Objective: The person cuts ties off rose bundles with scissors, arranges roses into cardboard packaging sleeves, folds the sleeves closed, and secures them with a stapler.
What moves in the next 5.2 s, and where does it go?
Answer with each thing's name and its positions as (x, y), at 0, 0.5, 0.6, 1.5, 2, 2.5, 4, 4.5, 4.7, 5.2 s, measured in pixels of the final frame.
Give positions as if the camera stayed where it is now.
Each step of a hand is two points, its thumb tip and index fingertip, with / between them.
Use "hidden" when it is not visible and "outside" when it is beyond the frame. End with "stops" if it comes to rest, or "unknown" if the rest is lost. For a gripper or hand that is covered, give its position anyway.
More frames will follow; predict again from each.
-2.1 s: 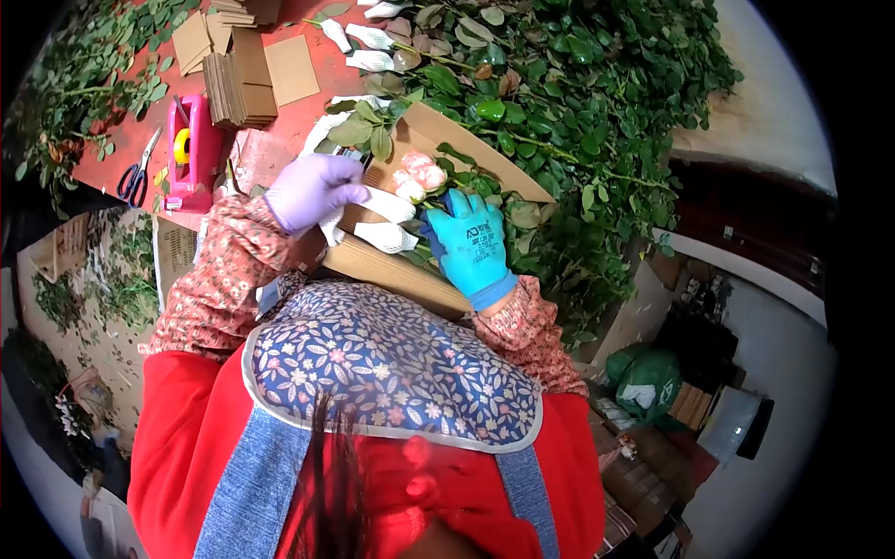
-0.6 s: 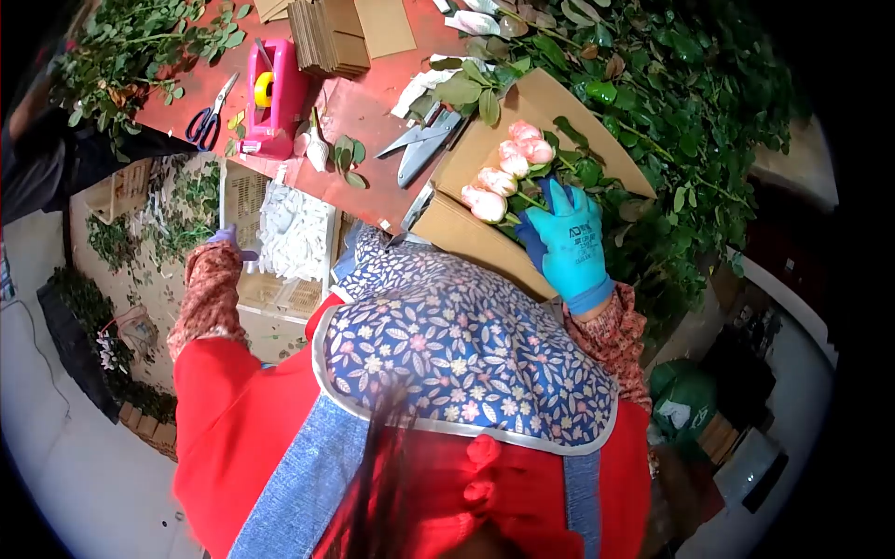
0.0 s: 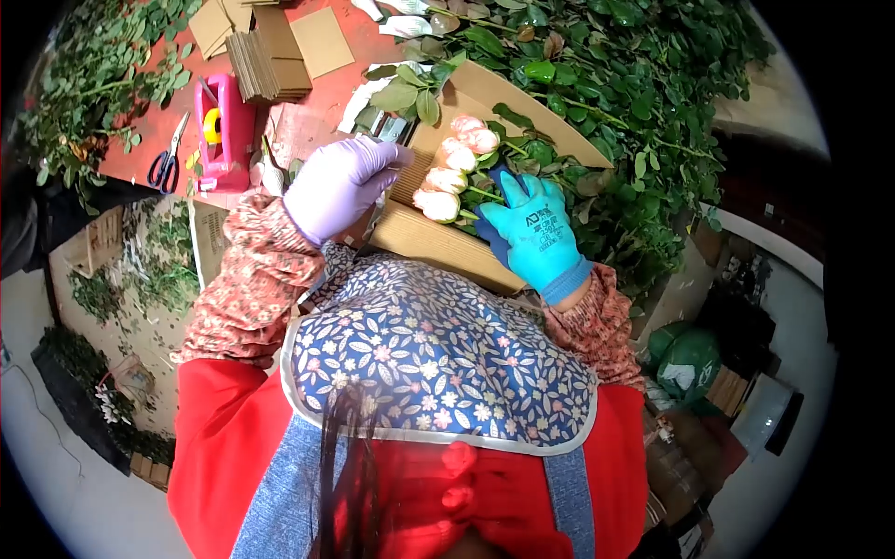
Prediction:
left hand: (386, 175)/(404, 157) (390, 121)/(388, 80) (383, 119)/(381, 85) (413, 178)/(424, 154) (410, 170)/(425, 143) (417, 226)/(443, 209) (437, 233)/(453, 192) (438, 234)/(456, 195) (438, 230)/(454, 195) (439, 224)/(475, 165)
right hand: (490, 225)/(486, 209) (506, 230)/(502, 201) (507, 229)/(506, 201) (484, 225)/(484, 180) (485, 226)/(482, 191) (494, 214)/(491, 198) (483, 203)/(482, 181) (495, 174)/(508, 149) (500, 171)/(500, 153) (495, 181)/(497, 164)

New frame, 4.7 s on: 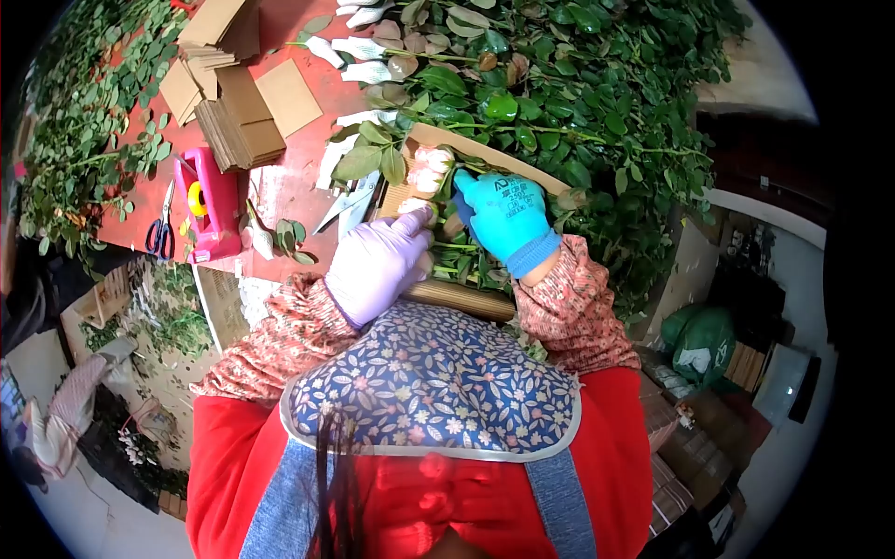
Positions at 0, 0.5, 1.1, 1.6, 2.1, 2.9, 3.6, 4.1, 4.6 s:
bunch of pink roses: (473, 228) (468, 226) (474, 230) (469, 235) (465, 238) (493, 237) (476, 231) (457, 227) (459, 223)
leafy rose with white net cap: (529, 129) (529, 129) (529, 129) (529, 129) (529, 129) (535, 122) outside (540, 90) (547, 97)
left hand: (415, 268)/(426, 235) (416, 262)/(441, 205) (418, 266)/(438, 214) (420, 270)/(442, 214) (422, 271)/(451, 191) (423, 266)/(449, 188) (407, 257)/(436, 184) (393, 251)/(415, 181) (424, 249)/(454, 218)
right hand: (468, 204)/(466, 186) (464, 214)/(465, 198) (470, 193)/(468, 167) (470, 190)/(473, 174) (469, 204)/(470, 174) (554, 140)/(547, 126) (756, 126)/(766, 101) (594, 125)/(599, 99) (480, 203)/(475, 178)

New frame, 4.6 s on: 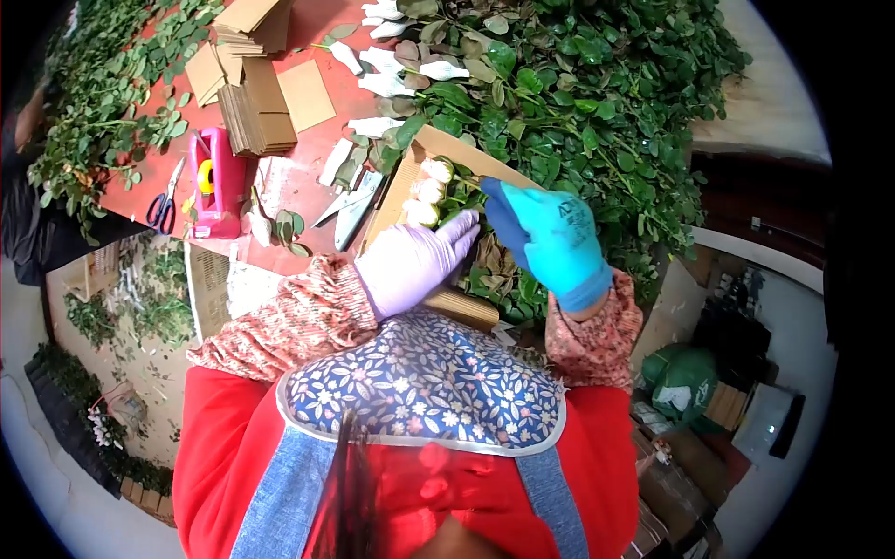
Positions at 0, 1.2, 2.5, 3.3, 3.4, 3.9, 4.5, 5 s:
bunch of pink roses: (473, 235) (490, 241) (482, 227) (504, 230) stops
flat cardboard divider piece: (262, 87) (262, 87) (273, 85) (350, 136) (372, 152) (405, 179) (471, 207) (468, 210)
left hand: (437, 256)/(468, 229) (447, 240)/(469, 184) (280, 121)/(244, 87) (332, 165)/(330, 146) (349, 177)/(351, 159) (381, 198)/(381, 180) (450, 222)/(439, 181) (445, 212)/(423, 189)
right hand: (499, 215)/(496, 192) (486, 212)/(495, 187) (462, 233)/(463, 208) (497, 228)/(503, 219) (497, 227)/(504, 216) (500, 205)/(511, 204) (488, 230)/(505, 197) (458, 235)/(478, 185)

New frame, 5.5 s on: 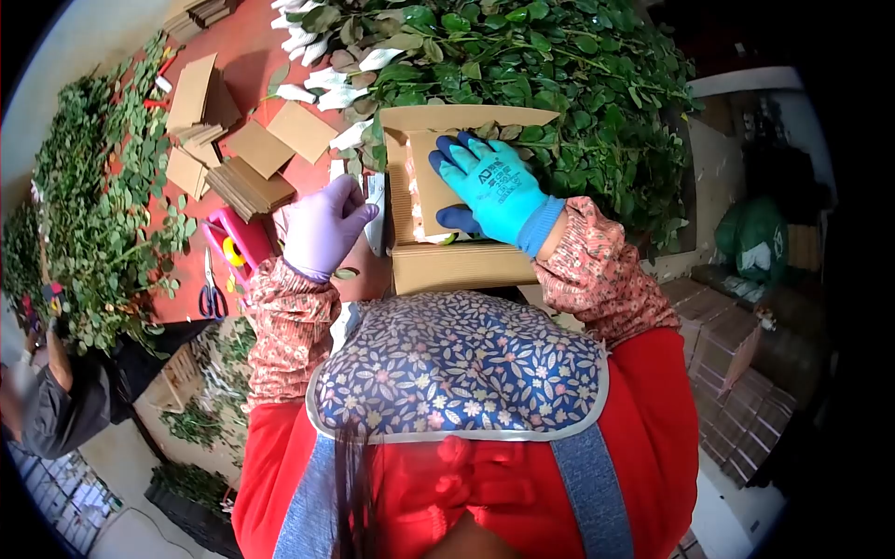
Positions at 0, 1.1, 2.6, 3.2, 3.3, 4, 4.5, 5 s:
corrugated cardboard sleeve: (461, 203) (461, 203) (475, 216) (463, 205) (457, 202) (463, 197) (453, 205) (440, 211)
flat cardboard divider piece: (450, 182) (439, 192) (428, 169) (428, 169) (428, 169) (428, 169) hidden hidden
left hand: (369, 209)/(354, 206) (430, 198)/(424, 153) (458, 235)/(458, 205) (451, 245)/(448, 208) (439, 242)/(438, 191) (436, 192)/(418, 155) (440, 234)/(422, 204) (387, 206)/(390, 207)
right hand: (447, 215)/(441, 157) (483, 260)/(484, 196) (479, 215)/(489, 206) (484, 163)/(485, 127) (457, 155)/(457, 105) (431, 167)/(452, 142) (446, 207)/(457, 192) (452, 208)/(470, 192)

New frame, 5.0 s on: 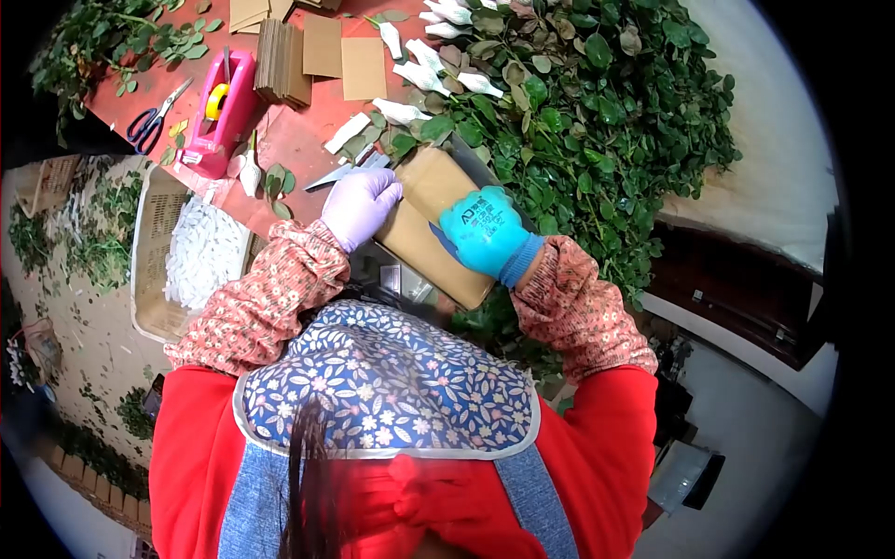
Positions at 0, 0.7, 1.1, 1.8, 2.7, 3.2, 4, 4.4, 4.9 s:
corrugated cardboard sleeve: (434, 226) (444, 223) (461, 212) (458, 203) (485, 225) (491, 234) stops
grey plier stapler: (350, 172) (350, 172) hidden hidden (375, 190) (356, 182) (413, 181) (413, 183) (424, 186)
left hand: (396, 187)/(393, 190) (423, 193)/(404, 193) (417, 187)/(411, 181) (423, 167)/(409, 170) (357, 229)/(377, 163) (337, 190)/(364, 183) (373, 192)/(390, 192) (373, 182)/(397, 188) (392, 190)/(404, 189)
right hand: (443, 232)/(462, 231) (440, 227)/(469, 223) (439, 269)/(472, 225) (421, 210)/(435, 177) (451, 242)/(463, 197) (457, 243)/(465, 208) (458, 242)/(464, 209) (460, 240)/(470, 213) (463, 242)/(471, 214)

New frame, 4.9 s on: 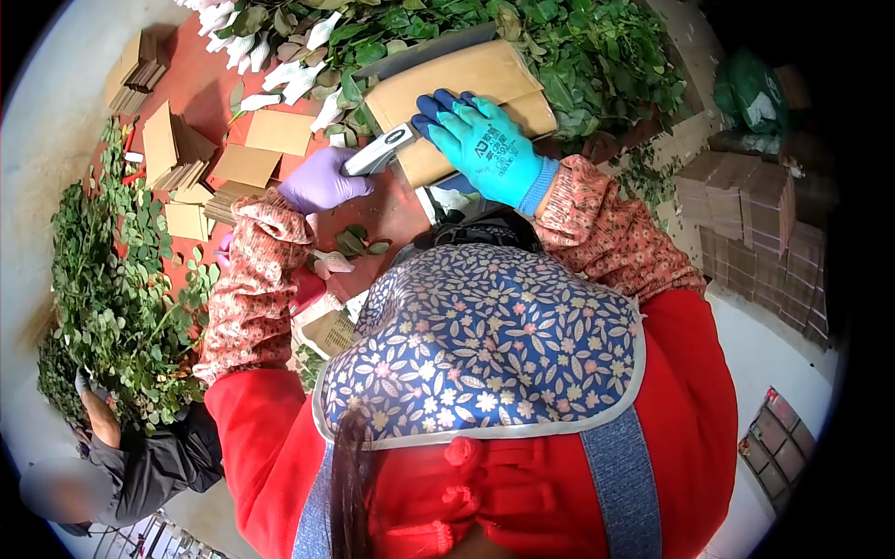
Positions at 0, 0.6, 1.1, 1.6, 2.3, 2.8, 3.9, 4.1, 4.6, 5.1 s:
corrugated cardboard sleeve: (459, 112) (448, 117) (447, 113) (443, 112) (448, 104) (452, 103) (499, 198) (498, 198) (493, 188) (473, 126)
grey plier stapler: (379, 151) (384, 152) (364, 171) (397, 212) (403, 196) (396, 196) (354, 207) (355, 207) (371, 197) (427, 87)
left hand: (365, 189)/(377, 169) (361, 191)/(355, 180) (328, 208)/(352, 180) (375, 219)/(359, 188) (375, 199)/(368, 181) (370, 196)/(368, 171) (354, 216)/(376, 216) (359, 215)/(377, 218) (376, 218)/(389, 217) (453, 125)/(457, 105)
right hand: (453, 142)/(425, 119) (502, 93)/(497, 65) (520, 64)/(498, 48) (488, 52)/(477, 58) (493, 49)/(477, 51) (507, 55)/(496, 53) (575, 170)/(563, 142) (576, 173)/(563, 145) (570, 162)/(555, 137) (517, 102)/(510, 80)

